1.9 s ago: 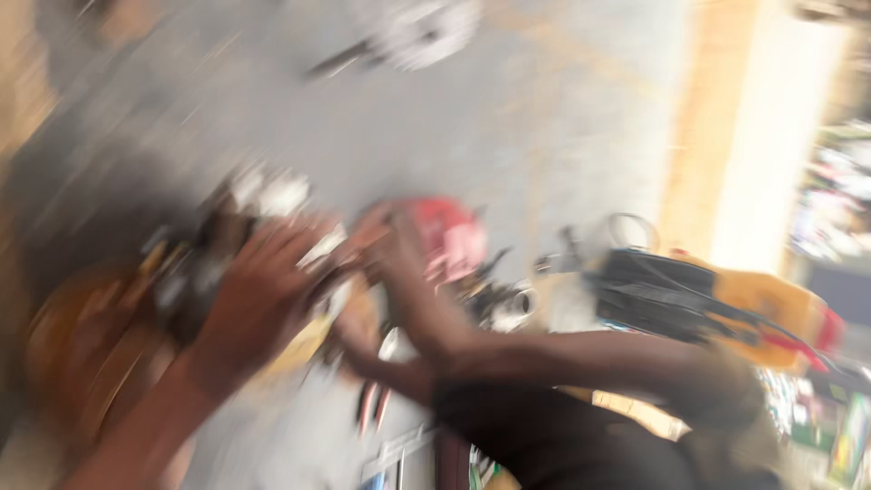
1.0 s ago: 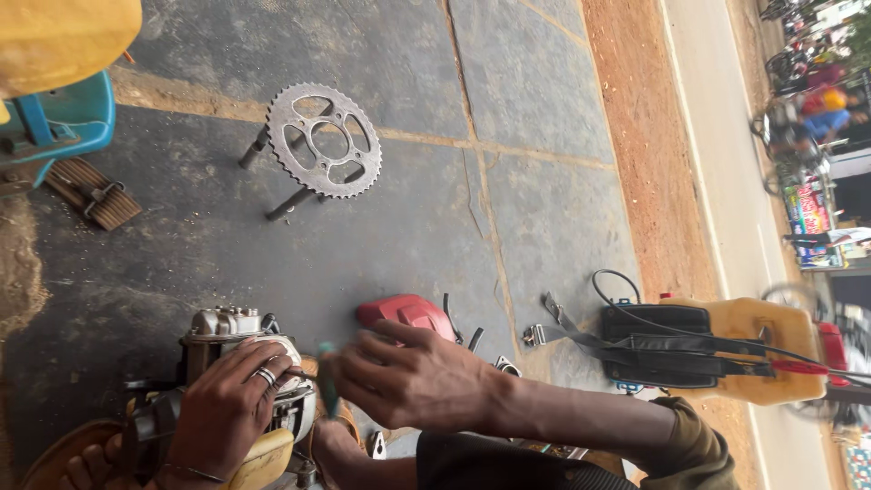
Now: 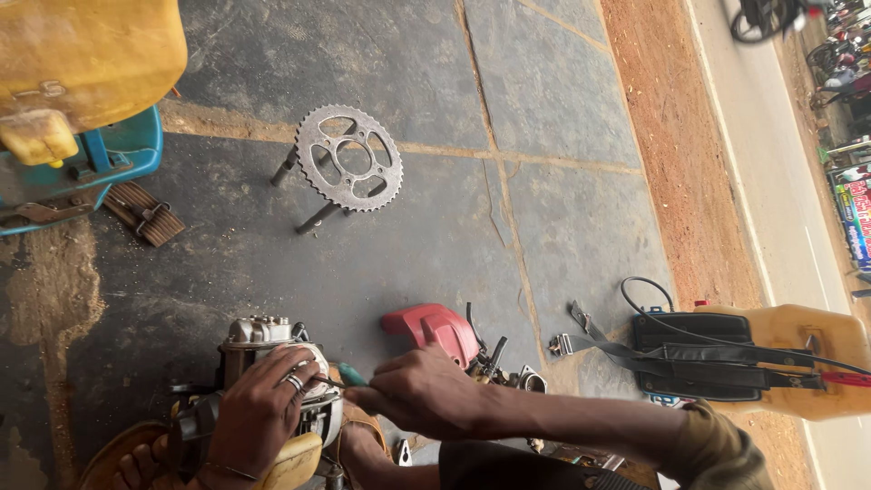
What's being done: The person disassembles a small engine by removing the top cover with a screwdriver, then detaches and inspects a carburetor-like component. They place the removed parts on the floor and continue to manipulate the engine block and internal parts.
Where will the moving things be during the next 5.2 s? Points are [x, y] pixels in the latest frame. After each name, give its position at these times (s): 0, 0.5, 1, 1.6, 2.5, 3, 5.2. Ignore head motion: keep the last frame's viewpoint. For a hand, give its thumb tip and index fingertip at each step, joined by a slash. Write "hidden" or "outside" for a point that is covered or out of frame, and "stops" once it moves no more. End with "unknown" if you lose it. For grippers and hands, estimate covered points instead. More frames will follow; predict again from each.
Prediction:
small engine with yellow fuel tank: [259, 406] [261, 403] [258, 404] [256, 405] [255, 400] [252, 400] [238, 422]
green T-handle screwdriver: [348, 378] [343, 386] [339, 380] [345, 370] [345, 387] [344, 397] hidden
left hand: [307, 384]/[315, 359] [304, 385]/[313, 357] [298, 384]/[309, 357] [301, 380]/[305, 356] [296, 375]/[300, 351] [296, 374]/[297, 353] [284, 407]/[292, 383]
right hand: [365, 403]/[376, 398] [353, 405]/[379, 389] [358, 401]/[335, 381] [372, 401]/[344, 381] [333, 388]/[315, 356] [344, 383]/[329, 360] [315, 471]/[294, 440]

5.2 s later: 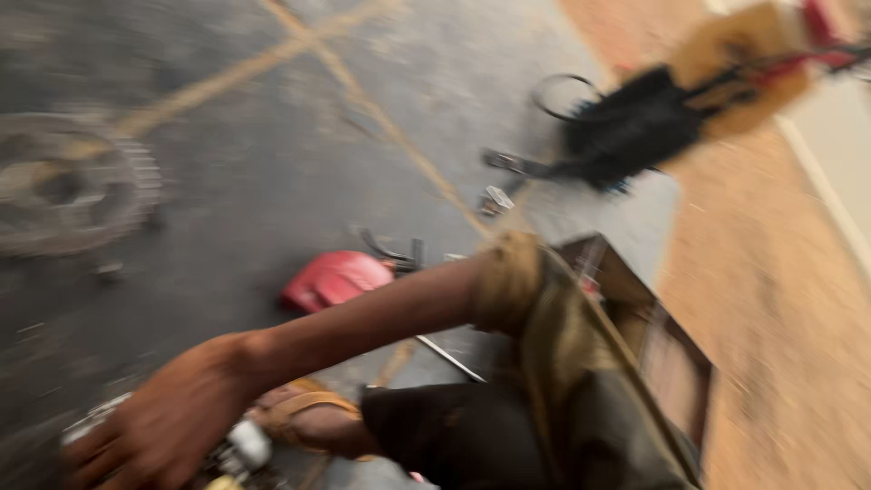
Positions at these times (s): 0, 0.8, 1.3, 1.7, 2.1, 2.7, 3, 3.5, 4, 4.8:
small engine with yellow fuel tank: [170, 456] [131, 459] [134, 466] [160, 451] [162, 445] [172, 442] [174, 441] [165, 443] [131, 449] [136, 461]
left hand: [215, 418]/[209, 395] [158, 429]/[147, 397] [199, 467]/[125, 419] [192, 482]/[172, 455] [205, 476]/[165, 454] [204, 472]/[161, 453] [202, 470]/[160, 450] [202, 480]/[161, 458] outside/[159, 471] outside/[183, 479]

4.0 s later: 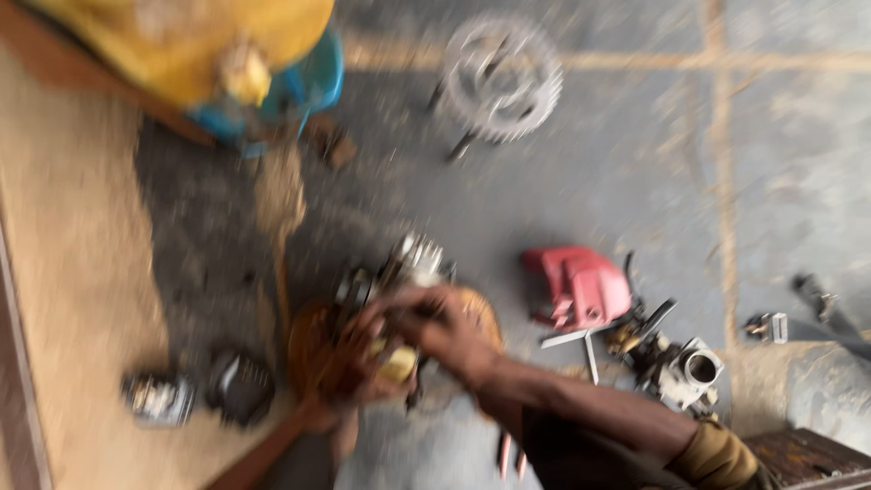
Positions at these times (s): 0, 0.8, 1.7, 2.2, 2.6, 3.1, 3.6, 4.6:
small engine with yellow fuel tank: [395, 310] [390, 319] [388, 320] [377, 317] [380, 315] stops
green T-handle screwdriver: hidden hidden [395, 314] [421, 308] [430, 309] [457, 305] [472, 296] [506, 310]
left hand: [406, 381]/[402, 339] [405, 409]/[411, 357] [418, 396]/[406, 350] [414, 362]/[396, 327] [439, 342]/[421, 296] [434, 338]/[423, 302] [433, 336]/[425, 301] [434, 339]/[427, 293]
right hand: [387, 315]/[367, 319] [382, 339]/[390, 355] [382, 309]/[423, 334] [416, 312]/[449, 333] [423, 300]/[433, 316] [459, 286]/[485, 311] [484, 280]/[483, 289] [515, 310]/[535, 289]

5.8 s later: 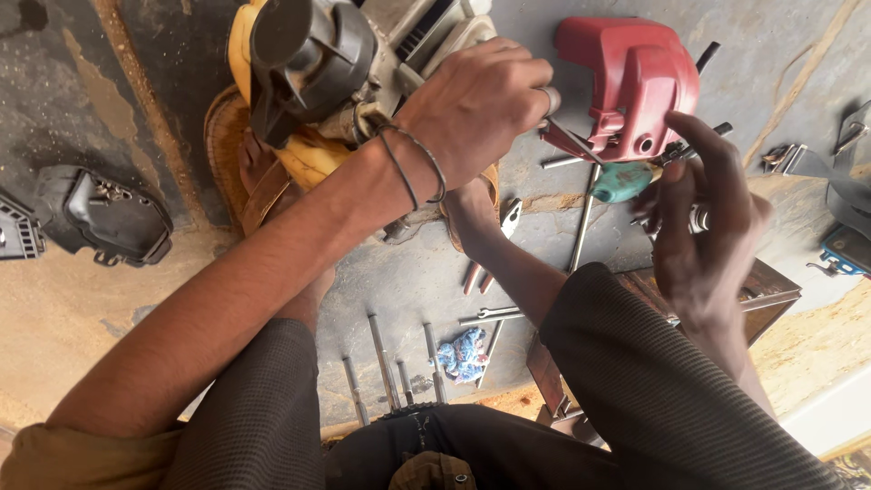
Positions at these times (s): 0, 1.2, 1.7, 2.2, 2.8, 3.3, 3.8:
small engine with yellow fuel tank: [357, 84] [359, 75] [357, 71] [357, 69] [357, 70] [358, 69] [363, 62]
green T-handle screwdriver: [596, 163] [608, 149] [606, 148] [603, 153] [601, 156] [599, 154] [613, 147]
left hand: [521, 109]/[519, 114] [524, 105]/[537, 94] [514, 104]/[530, 93] [510, 103]/[531, 92] [502, 99]/[510, 101] [499, 99]/[506, 98] [507, 97]/[519, 95]
right hand: [671, 163]/[668, 115] [640, 228]/[620, 196] [598, 252]/[593, 189] [603, 250]/[601, 200] [608, 261]/[579, 206] [632, 237]/[606, 183] [648, 216]/[628, 147]

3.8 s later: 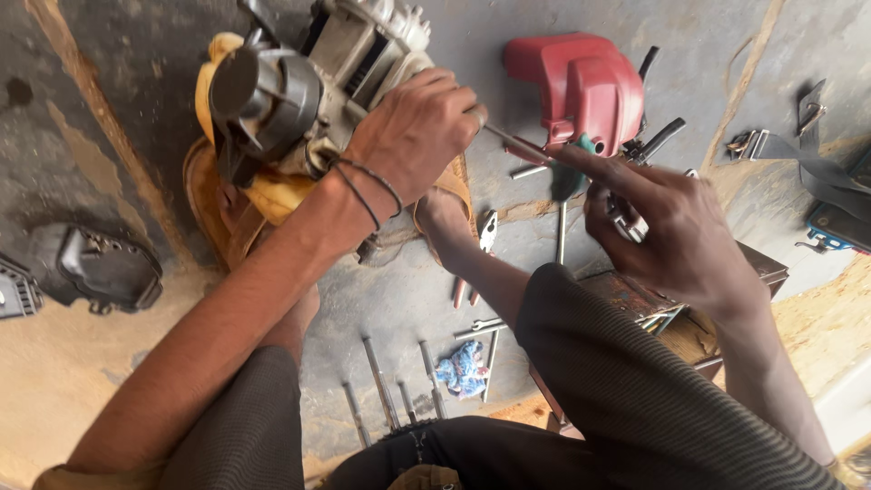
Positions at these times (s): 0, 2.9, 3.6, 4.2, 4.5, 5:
small engine with yellow fuel tank: [318, 109] hidden [370, 107] [369, 106] [373, 109] [365, 103]
green T-handle screwdriver: [555, 157] [542, 128] [504, 119] [475, 112] [484, 119] [480, 113]
right hand: [595, 216]/[563, 156] [519, 118]/[520, 71] [493, 128]/[476, 123] [499, 141]/[496, 132] [494, 131]/[513, 129] [483, 135]/[500, 123]

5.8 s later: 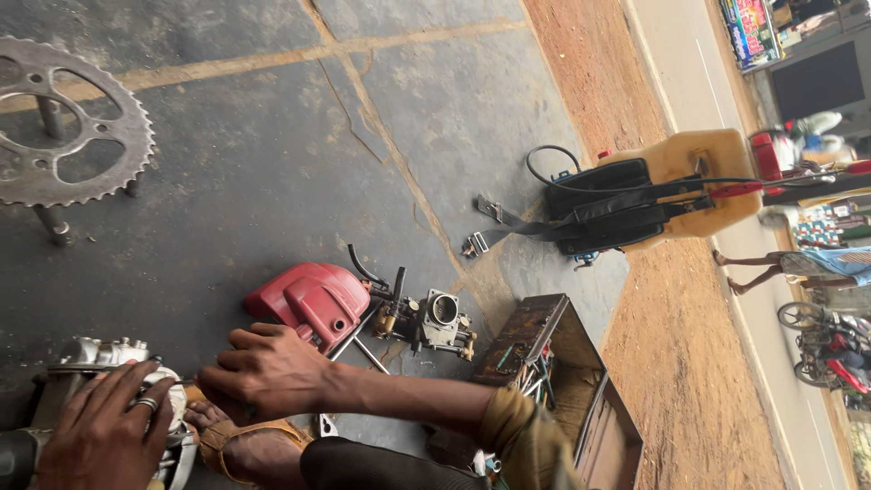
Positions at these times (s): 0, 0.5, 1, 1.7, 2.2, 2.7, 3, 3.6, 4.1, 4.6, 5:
small engine with yellow fuel tank: [98, 422] [86, 433] [78, 425] [64, 427] [57, 424] [51, 422] [34, 428] [30, 437] [40, 441] [40, 440] [41, 452]
left hand: [167, 404]/[162, 379] [176, 406]/[173, 381] [188, 412]/[183, 373] [184, 448]/[171, 380] [183, 446]/[176, 372] [174, 443]/[168, 369] [156, 442]/[158, 365] [157, 433]/[162, 360] [156, 427]/[169, 359] stops
right hand: [219, 400]/[208, 375] [255, 433]/[245, 424] [271, 451]/[264, 423] [211, 437]/[210, 429] [224, 425]/[204, 402] [218, 392]/[251, 368] [200, 380]/[243, 372] [201, 362]/[234, 375] [200, 357]/[232, 374] [203, 350]/[229, 368] [210, 369]/[239, 372]

